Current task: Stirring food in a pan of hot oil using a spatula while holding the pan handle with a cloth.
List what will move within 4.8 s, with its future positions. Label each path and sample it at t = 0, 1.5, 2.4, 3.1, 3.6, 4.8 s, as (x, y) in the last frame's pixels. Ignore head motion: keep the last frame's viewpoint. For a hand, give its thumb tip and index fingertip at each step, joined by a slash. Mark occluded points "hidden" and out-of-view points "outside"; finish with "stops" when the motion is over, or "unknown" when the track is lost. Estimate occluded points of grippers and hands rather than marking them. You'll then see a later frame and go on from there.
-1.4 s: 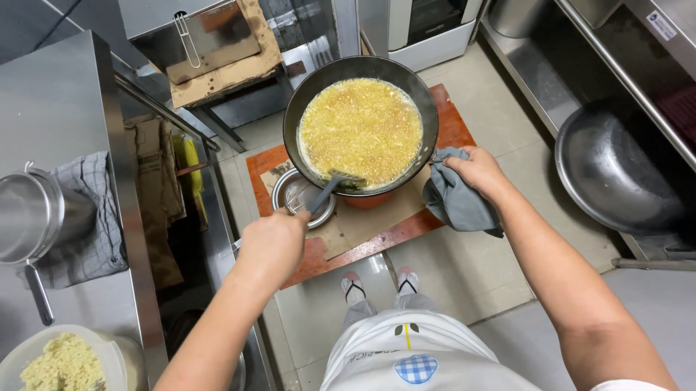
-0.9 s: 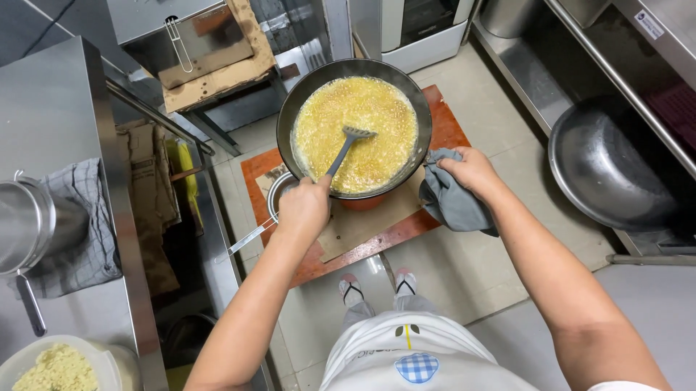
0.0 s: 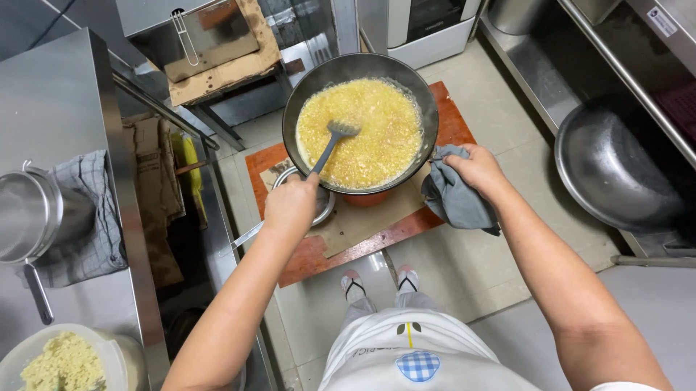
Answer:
gray slotted spatula: (327, 151) (364, 156) (338, 161) (311, 186) (341, 176) (310, 159)
left hand: (304, 191)/(311, 186) (346, 195)/(347, 187) (314, 203)/(321, 198) (273, 226)/(283, 222) (314, 218)/(321, 213) (292, 202)/(297, 193)

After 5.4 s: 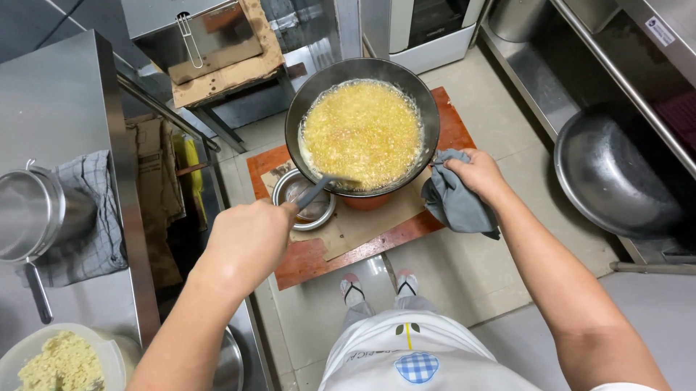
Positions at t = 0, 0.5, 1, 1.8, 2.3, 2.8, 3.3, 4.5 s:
gray slotted spatula: (314, 191) (335, 164) (344, 132) (349, 185) (313, 191) (363, 178) (365, 139) (323, 188)
left hand: (273, 228)/(284, 227) (309, 203)/(316, 198) (328, 172)/(332, 161) (319, 223)/(324, 217) (267, 220)/(277, 208) (343, 214)/(341, 205) (349, 179)/(350, 169) (292, 219)/(300, 215)

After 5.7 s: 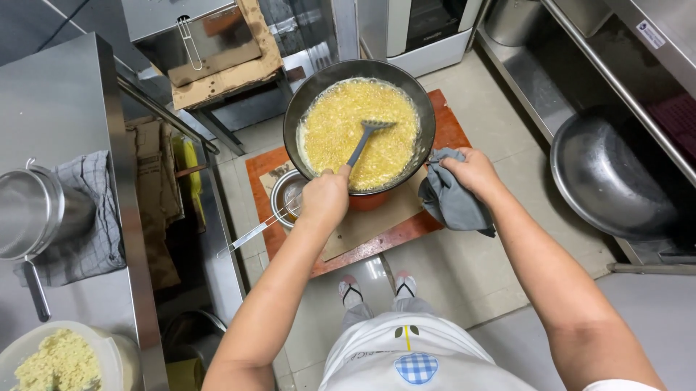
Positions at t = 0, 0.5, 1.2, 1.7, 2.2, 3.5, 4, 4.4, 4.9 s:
gray slotted spatula: (360, 147) (337, 147) (311, 184) (327, 188) (347, 151) (308, 182) (326, 186) (340, 148) (451, 146)
plain gray cloth: (451, 197) (449, 197) (451, 198) (451, 198) (450, 197) (452, 198) (451, 198) (450, 198) (524, 245)
left hand: (343, 184)/(345, 176) (320, 185)/(323, 181) (279, 215)/(291, 211) (296, 224)/(303, 224) (329, 189)/(330, 183) (279, 217)/(288, 208) (295, 220)/(302, 218) (319, 181)/(323, 178) (434, 178)/(438, 173)
right hand: (441, 162)/(443, 161) (440, 162)/(443, 162) (440, 163)/(444, 163) (440, 163)/(444, 163) (440, 162)/(444, 162) (440, 163)/(445, 162) (441, 163)/(445, 163) (439, 163)/(442, 162) (533, 202)/(535, 208)

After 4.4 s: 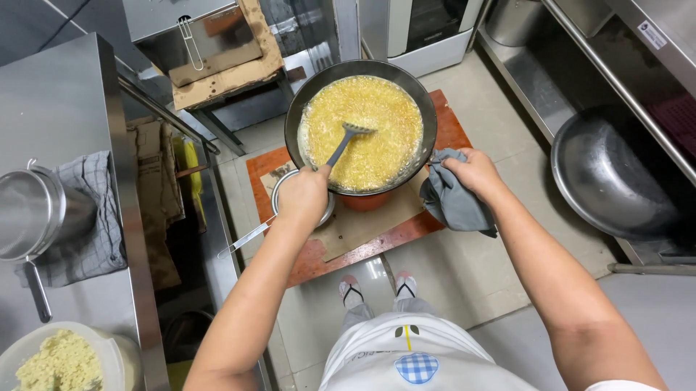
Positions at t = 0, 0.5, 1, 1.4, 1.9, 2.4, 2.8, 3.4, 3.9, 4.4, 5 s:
gray slotted spatula: (341, 148) (453, 146) (515, 186) (362, 169) (321, 190) (335, 147) (301, 127) (326, 182) (346, 171) stops
plain gray cloth: (452, 198) (526, 245) (572, 273) (475, 208) (449, 202) stops
left hand: (320, 181)/(325, 178) (436, 178)/(440, 173) (483, 193)/(484, 198) (332, 181)/(337, 187) (292, 218)/(296, 213) (318, 179)/(321, 172) (290, 160)/(291, 154) (307, 189)/(315, 188) (315, 191)/(321, 187) (314, 195)/(319, 189) (317, 218)/(324, 205)
right hand: (441, 163)/(444, 162) (536, 202)/(537, 208) (594, 232)/(600, 238) (472, 170)/(480, 167) (439, 166)/(444, 165) stops

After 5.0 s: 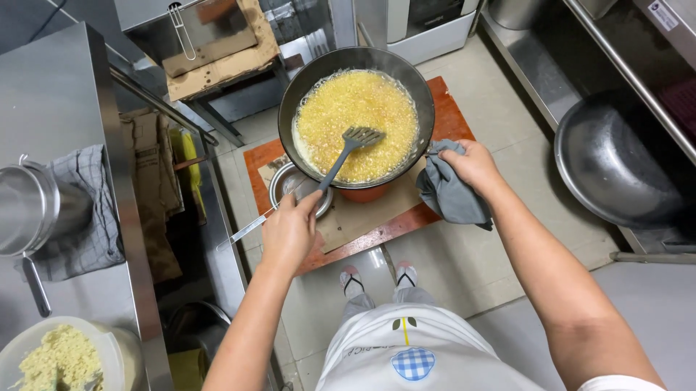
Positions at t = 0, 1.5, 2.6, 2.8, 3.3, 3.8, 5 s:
gray slotted spatula: (340, 161) (340, 153) (326, 186) (348, 172) (356, 153) (339, 181) (355, 152)
left hand: (312, 210)/(318, 197) (322, 196)/(327, 184) (298, 223)/(306, 215) (321, 213)/(327, 204) (337, 197)/(340, 185) (310, 222)/(316, 214) (335, 194)/(340, 185)

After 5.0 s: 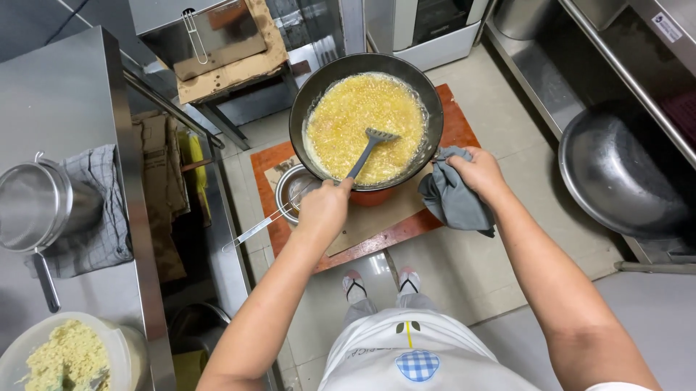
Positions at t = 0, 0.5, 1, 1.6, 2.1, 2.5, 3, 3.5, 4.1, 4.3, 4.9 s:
gray slotted spatula: (364, 155) (351, 164) (320, 171) (320, 174) (333, 133) (351, 129) (329, 166) (307, 183) (367, 169) (372, 152) (348, 142)
left hand: (344, 196)/(348, 188) (328, 206)/(334, 199) (287, 206)/(296, 196) (292, 209)/(300, 201) (312, 169)/(320, 161) (333, 170)/(338, 158) (302, 208)/(313, 197) (265, 216)/(275, 205) (344, 208)/(347, 201) (353, 191)/(356, 184) (328, 181)/(334, 175)

